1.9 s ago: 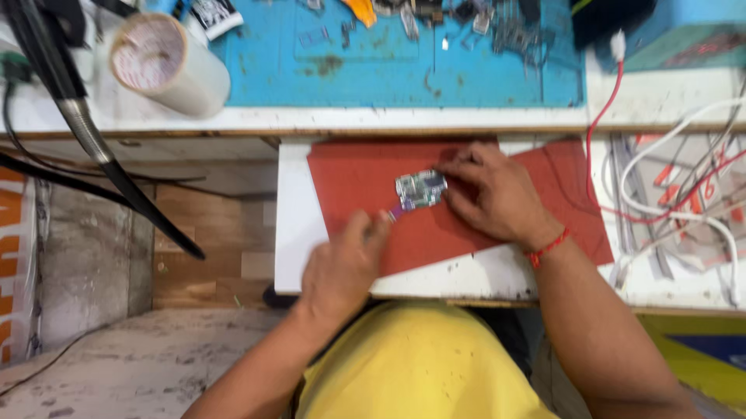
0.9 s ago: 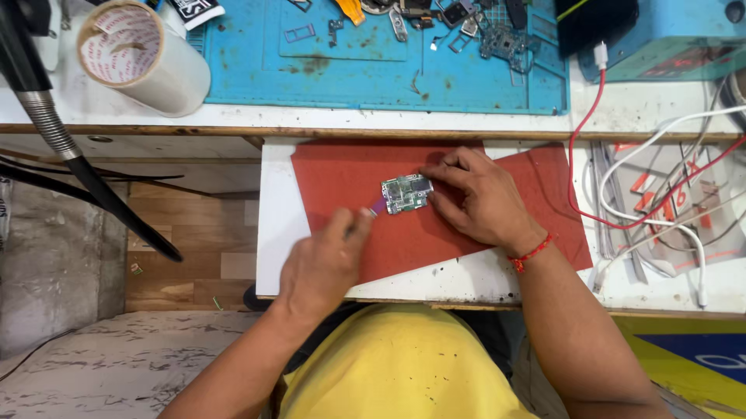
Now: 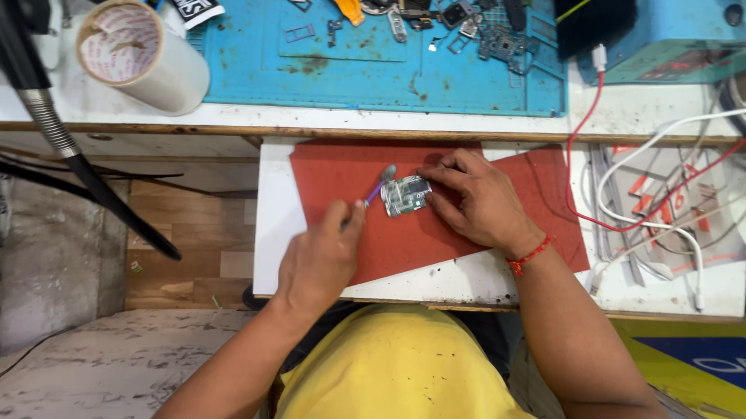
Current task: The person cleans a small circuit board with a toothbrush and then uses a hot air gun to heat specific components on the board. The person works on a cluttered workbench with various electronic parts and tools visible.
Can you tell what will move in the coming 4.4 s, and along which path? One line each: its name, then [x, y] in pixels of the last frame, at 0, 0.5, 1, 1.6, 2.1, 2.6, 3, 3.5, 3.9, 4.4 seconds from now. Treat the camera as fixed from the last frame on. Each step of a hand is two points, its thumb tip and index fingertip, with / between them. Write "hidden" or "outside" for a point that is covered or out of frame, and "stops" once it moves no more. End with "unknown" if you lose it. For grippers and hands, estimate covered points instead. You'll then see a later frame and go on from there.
purple toothbrush: [367, 201] [383, 223] [393, 209] [366, 188] [369, 209] [375, 223] [365, 211] [406, 238] [432, 220] [406, 192]
left hand: [348, 228]/[358, 205] [362, 238]/[372, 218] [364, 227]/[377, 202] [347, 226]/[359, 199] [343, 234]/[357, 208] [346, 243]/[361, 216] [346, 239]/[348, 222] [396, 257]/[398, 259] [389, 218]/[376, 178] [391, 226]/[374, 176]
right hand: [431, 199]/[422, 173] [428, 216]/[421, 173] [409, 206]/[428, 168] [421, 203]/[419, 172] [423, 201]/[421, 172] [424, 201]/[424, 172] [422, 201]/[422, 174] [407, 245]/[392, 231] [453, 262]/[439, 215] [435, 252]/[416, 205]

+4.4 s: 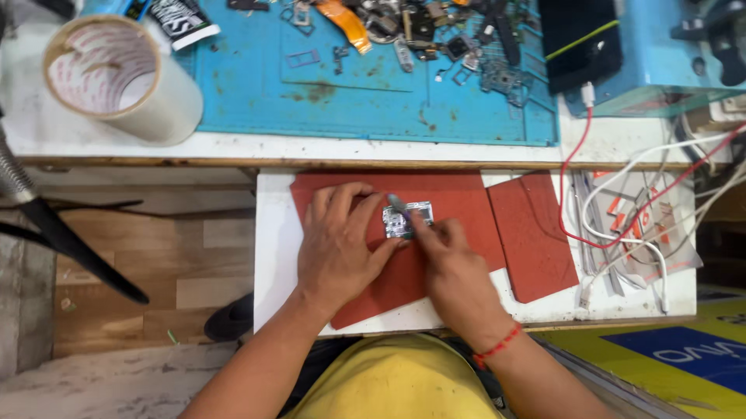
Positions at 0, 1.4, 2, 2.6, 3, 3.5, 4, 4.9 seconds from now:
purple toothbrush: [406, 214] [420, 223] [410, 225] [406, 241] [421, 211] [405, 218] [404, 222] [419, 228]
left hand: [398, 250]/[379, 201] [403, 254]/[378, 224] [398, 252]/[377, 221] [396, 254]/[375, 205] [398, 255]/[377, 218] [400, 252]/[380, 223] stops
right hand: [439, 272]/[417, 227] [459, 277]/[433, 233] [447, 252]/[420, 212] [447, 281]/[411, 238] [454, 263]/[423, 221] [443, 258]/[415, 217] [447, 250]/[416, 212] [453, 261]/[428, 220]

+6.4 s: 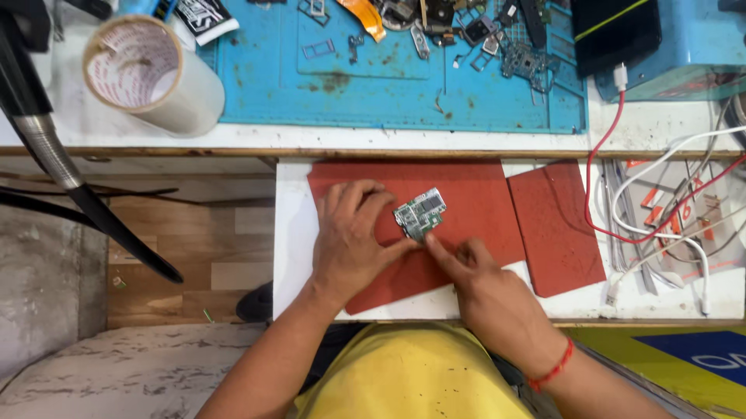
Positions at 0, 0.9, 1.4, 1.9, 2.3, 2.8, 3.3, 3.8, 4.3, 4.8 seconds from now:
purple toothbrush: [423, 235] [440, 198] [436, 218] [427, 226] [428, 213] [398, 213] [502, 200] [558, 214] stops
black hot air gun with hose: [14, 68] [14, 68] [14, 68] [14, 68] [14, 68] [14, 68] [14, 68] outside [388, 260] [307, 288]
left hand: [411, 245]/[391, 199] [409, 245]/[385, 213] [413, 241]/[391, 211] [412, 240]/[393, 210] [412, 242]/[391, 213] [408, 244]/[389, 198] [361, 220]/[326, 202] outside [333, 322]/[310, 321] [330, 249]/[343, 217]
right hand: [467, 270]/[430, 224] [461, 254]/[432, 211] [467, 264]/[435, 218] [469, 263]/[437, 216] [459, 257]/[430, 214] [453, 264]/[412, 217] [517, 214]/[517, 185] [485, 235]/[502, 202] [420, 259]/[432, 226] [409, 261]/[444, 197]

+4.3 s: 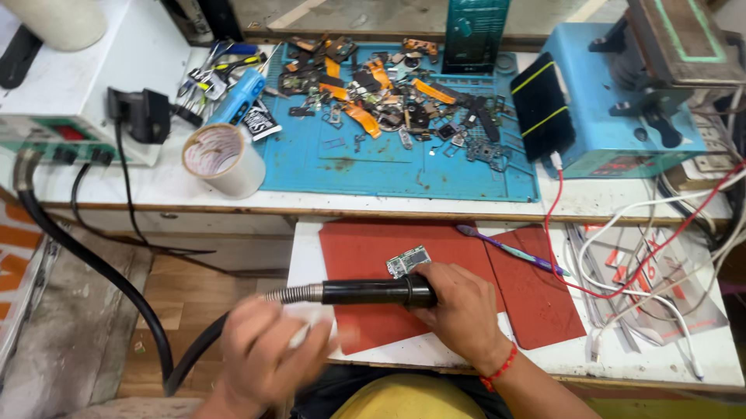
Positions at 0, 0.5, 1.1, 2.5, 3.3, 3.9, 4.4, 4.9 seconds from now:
black hot air gun with hose: [379, 291] [313, 303] [327, 282] [321, 282] [314, 278] [324, 282] [312, 280] [314, 279]
left hand: [332, 336]/[315, 328] [335, 283]/[348, 261] [362, 273]/[364, 260] [361, 266]/[359, 254] [350, 259]/[352, 250] [364, 264]/[361, 252] [349, 260]/[349, 251] [355, 260]/[356, 254]
right hand: [409, 301]/[417, 271] [399, 301]/[425, 247] [427, 275]/[410, 247] [417, 263]/[415, 239] [417, 264]/[414, 240] [419, 264]/[415, 240] [426, 263]/[421, 232] [421, 272]/[405, 245]

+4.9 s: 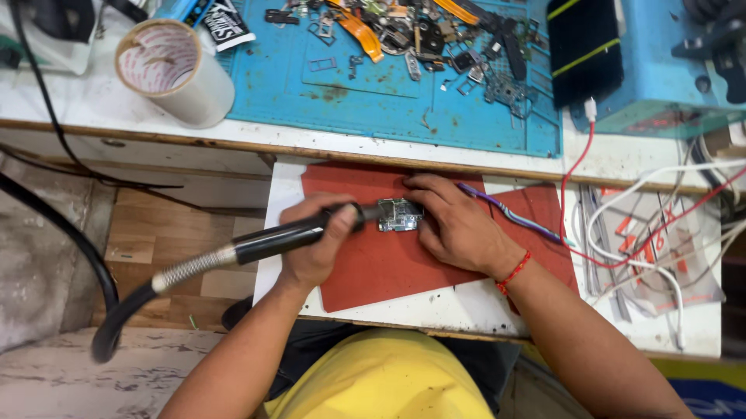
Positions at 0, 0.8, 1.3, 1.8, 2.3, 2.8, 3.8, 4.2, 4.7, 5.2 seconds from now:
small green circuit board: [400, 214] [400, 216] [399, 208] [399, 210] [395, 211] [392, 210] [391, 206] [392, 208] [382, 201] [382, 201]
left hand: [350, 211]/[351, 203] [345, 211]/[342, 199] [350, 216]/[348, 203] [358, 222]/[357, 209] [350, 222]/[350, 208] [351, 216]/[351, 205] [360, 227]/[357, 209] [352, 221]/[348, 208] [349, 219]/[344, 203] [337, 211]/[338, 199]
right hand: [425, 225]/[408, 193] [424, 221]/[409, 194] [424, 217]/[408, 187] [425, 219]/[409, 189] [422, 219]/[407, 191] [419, 217]/[407, 189] [416, 213]/[408, 183] [416, 213]/[408, 185] [429, 256]/[417, 223] [445, 300]/[423, 274]

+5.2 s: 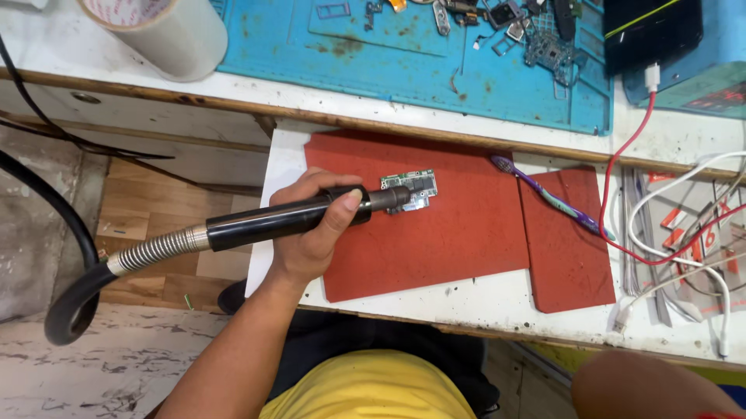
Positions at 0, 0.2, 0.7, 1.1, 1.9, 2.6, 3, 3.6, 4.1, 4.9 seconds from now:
small green circuit board: [409, 189] [409, 189] [410, 199] [407, 198] stops
black hot air gun with hose: [294, 216] [301, 223] [304, 230] [307, 230] [291, 221] [295, 219] [317, 235] [296, 218] [304, 224] [321, 236]
left hand: [355, 197]/[355, 183] [365, 206]/[362, 193] [365, 209]/[363, 193] [369, 220]/[367, 196] [352, 190]/[346, 176] [357, 194]/[350, 179] [377, 216]/[370, 195] [360, 194]/[350, 177] [372, 205]/[363, 189] [384, 220]/[374, 198]
right hand: [477, 314]/[454, 281] [466, 233]/[450, 204] [436, 210]/[428, 177] stops

